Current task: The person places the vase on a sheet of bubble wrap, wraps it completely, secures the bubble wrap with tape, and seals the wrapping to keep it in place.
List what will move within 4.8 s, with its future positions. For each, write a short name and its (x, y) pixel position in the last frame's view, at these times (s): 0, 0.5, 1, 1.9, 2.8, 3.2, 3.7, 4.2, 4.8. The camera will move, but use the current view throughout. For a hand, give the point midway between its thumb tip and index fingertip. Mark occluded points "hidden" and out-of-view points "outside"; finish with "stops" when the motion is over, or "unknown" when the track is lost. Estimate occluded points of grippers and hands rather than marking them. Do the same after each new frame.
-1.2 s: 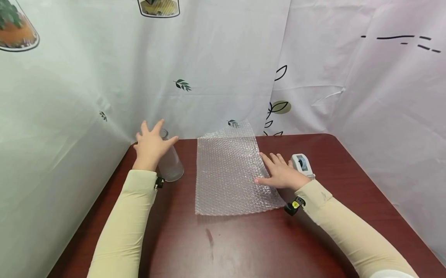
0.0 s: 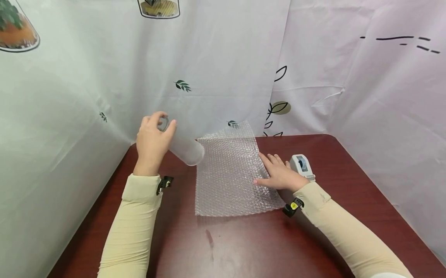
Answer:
clear glass vase: (181, 144) (207, 152) (221, 160) (231, 165) (237, 175) (240, 183) (241, 188) stops
left hand: (166, 118) (188, 128) (198, 137) (206, 143) (216, 177) (218, 187) (219, 194) stops
right hand: (255, 167) (249, 166) (246, 167) (248, 173) (259, 175) (261, 180) (260, 186) (260, 188) (268, 189)

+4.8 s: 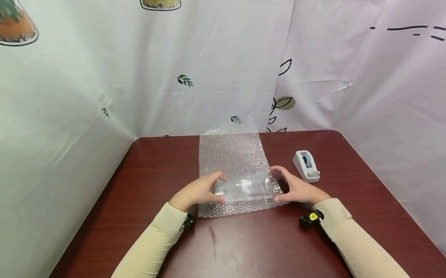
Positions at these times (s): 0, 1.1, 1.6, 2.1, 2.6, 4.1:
left hand: (223, 193) (230, 195) (226, 191) (225, 187) (223, 181) (230, 183)
right hand: (270, 186) (280, 197) (280, 196) (280, 194) (268, 180) (242, 185)

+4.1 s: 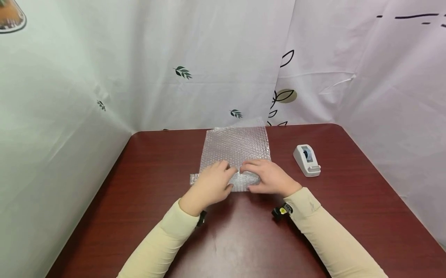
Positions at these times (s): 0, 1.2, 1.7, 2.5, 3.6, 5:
bubble wrap sheet: (236, 159) (240, 160) (239, 159) (241, 165) (245, 175) (245, 174)
left hand: (230, 179) (233, 179) (231, 175) (219, 180) (235, 188) (234, 182)
right hand: (242, 181) (247, 172) (247, 173) (247, 178) (250, 180) (252, 170)

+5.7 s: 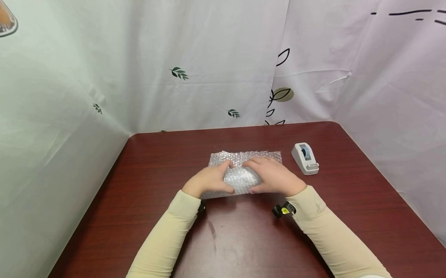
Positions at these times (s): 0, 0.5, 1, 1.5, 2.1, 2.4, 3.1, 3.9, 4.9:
right hand: (245, 180) (245, 180) (244, 176) (244, 175) (244, 174) (243, 171) (241, 176) (243, 175) (246, 172)

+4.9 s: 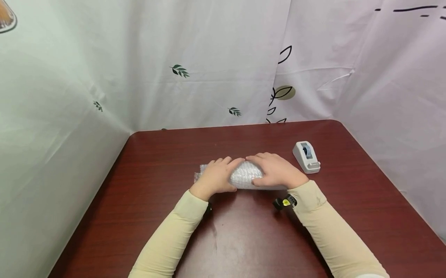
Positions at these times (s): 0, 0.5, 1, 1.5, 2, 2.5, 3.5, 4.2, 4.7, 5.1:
left hand: (237, 176) (235, 174) (232, 174) (233, 174) (235, 177) (235, 176) (233, 173) (235, 177) (234, 174) (232, 167)

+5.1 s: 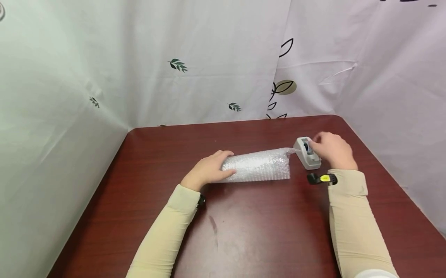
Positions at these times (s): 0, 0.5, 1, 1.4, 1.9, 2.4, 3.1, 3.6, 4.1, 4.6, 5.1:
strip of clear tape: hidden hidden hidden hidden (315, 159) (315, 163) (313, 169) (274, 183) (240, 179) (235, 174) (236, 174)

